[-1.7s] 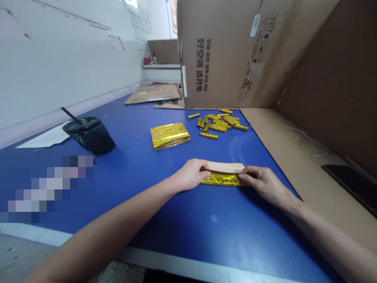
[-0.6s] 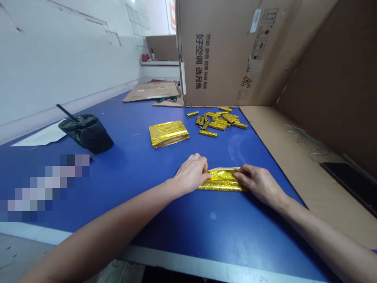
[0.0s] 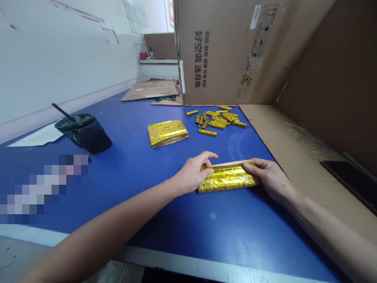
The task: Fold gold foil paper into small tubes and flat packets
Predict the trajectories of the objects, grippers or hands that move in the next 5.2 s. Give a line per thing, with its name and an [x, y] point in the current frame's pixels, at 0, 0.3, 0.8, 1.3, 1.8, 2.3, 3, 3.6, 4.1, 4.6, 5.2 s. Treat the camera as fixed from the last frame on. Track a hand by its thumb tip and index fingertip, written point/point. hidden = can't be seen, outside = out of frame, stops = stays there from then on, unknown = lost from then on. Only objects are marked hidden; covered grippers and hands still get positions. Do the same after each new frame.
gold foil paper sheet: [228, 176] [226, 177] [223, 178] [222, 179] [222, 180] [217, 172] stops
left hand: [211, 170]/[218, 160] [209, 168]/[216, 158] [208, 169]/[215, 162] [246, 241]/[239, 188] [248, 242]/[238, 189] [235, 219]/[235, 176] [241, 195]/[226, 162] [223, 198]/[216, 165] [217, 198]/[207, 166] [217, 198]/[206, 165] [271, 200]/[256, 169]
right hand: [242, 165]/[238, 164] [242, 164]/[243, 171] [240, 166]/[247, 178] [239, 168]/[241, 176] [243, 167]/[244, 170] [221, 190]/[221, 165] [222, 190]/[221, 166] [220, 191]/[221, 165] [214, 195]/[216, 164] [226, 195]/[229, 169] [230, 196]/[222, 172]

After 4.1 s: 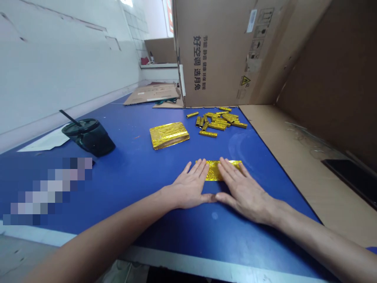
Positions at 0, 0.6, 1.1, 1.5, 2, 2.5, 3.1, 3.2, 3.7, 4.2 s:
left hand: [219, 198]/[209, 166] [219, 198]/[207, 166] [272, 199]/[257, 168] unknown
right hand: [216, 195]/[217, 165] [228, 195]/[230, 169] [232, 196]/[224, 172] [227, 194]/[227, 169] [200, 191]/[205, 163] [221, 186]/[221, 162] [224, 186]/[221, 164] [224, 189]/[219, 166] [222, 187]/[223, 163] [234, 176]/[226, 173]

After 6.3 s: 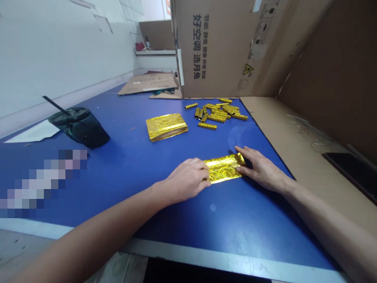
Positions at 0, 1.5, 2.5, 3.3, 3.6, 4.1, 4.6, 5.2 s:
gold foil paper sheet: [221, 169] [220, 165] [214, 170] [216, 173] [213, 169] [214, 168] [215, 168] [215, 172]
left hand: [210, 183]/[208, 181] [198, 175]/[198, 179] [198, 191]/[199, 193] [201, 168]/[203, 160] [211, 173]/[204, 150] [210, 184]/[205, 146] [204, 176]/[207, 149] [209, 179]/[207, 149]
right hand: [238, 166]/[234, 148] [238, 179]/[237, 183] [241, 188]/[240, 196] [239, 190]/[237, 194] [237, 184]/[236, 187] [232, 180]/[235, 185] [232, 183]/[234, 185] [235, 179]/[228, 183]

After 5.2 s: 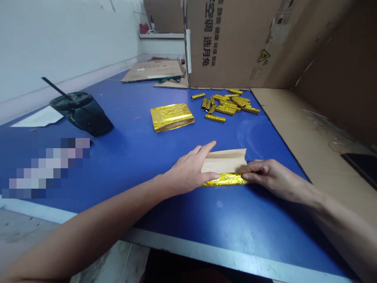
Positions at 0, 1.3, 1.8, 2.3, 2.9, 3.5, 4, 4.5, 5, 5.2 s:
gold foil paper sheet: [223, 167] [224, 164] [225, 166] [224, 166] [223, 164] [226, 158] [231, 169] [230, 194] [229, 190] [222, 176]
left hand: [216, 174]/[214, 143] [210, 173]/[226, 149] [215, 182]/[217, 181] [217, 188]/[228, 182] [220, 192]/[223, 176] [217, 176]/[218, 164] [216, 176]/[221, 162] [213, 185]/[232, 178] [215, 189]/[215, 185] [209, 176]/[207, 174]
right hand: [243, 176]/[235, 179] [239, 170]/[241, 173] [241, 174]/[247, 180] [241, 174]/[245, 177] [252, 166]/[257, 170] [223, 218]/[216, 178] [226, 273]/[206, 213] [231, 184]/[222, 162] [231, 178]/[230, 158] [235, 175]/[237, 157]

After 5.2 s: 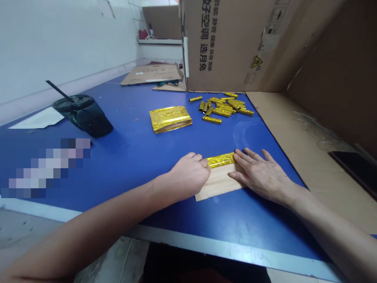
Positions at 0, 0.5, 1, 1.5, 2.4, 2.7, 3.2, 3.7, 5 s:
gold foil paper sheet: [219, 175] [216, 176] [219, 171] [218, 168] [216, 169] [215, 168] [218, 172] [227, 180] [229, 181]
left hand: [206, 174]/[205, 173] [209, 180]/[208, 174] [212, 191]/[209, 174] [205, 170]/[208, 168] [208, 173]/[214, 169] [216, 180]/[215, 169] [232, 236]/[226, 180] [242, 253]/[235, 194] [221, 244]/[234, 209]
right hand: [231, 173]/[233, 156] [220, 187]/[216, 161] [243, 183]/[233, 169] [235, 168]/[236, 171] [237, 170]/[226, 163] [236, 169]/[227, 163] [240, 168]/[229, 162] unknown

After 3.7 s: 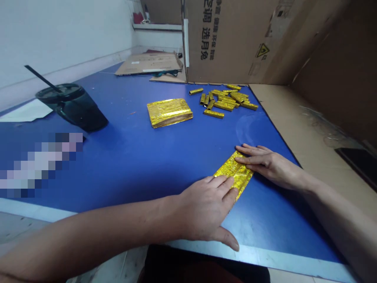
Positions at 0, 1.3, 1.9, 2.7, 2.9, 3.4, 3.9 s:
gold foil paper sheet: [231, 178] [232, 179] [233, 180] [237, 183] stops
left hand: [248, 255]/[238, 193] [225, 245]/[238, 208] [226, 243]/[234, 213] [237, 253]/[244, 209] [231, 199]/[240, 195] [229, 195]/[237, 191] [229, 195]/[236, 191]

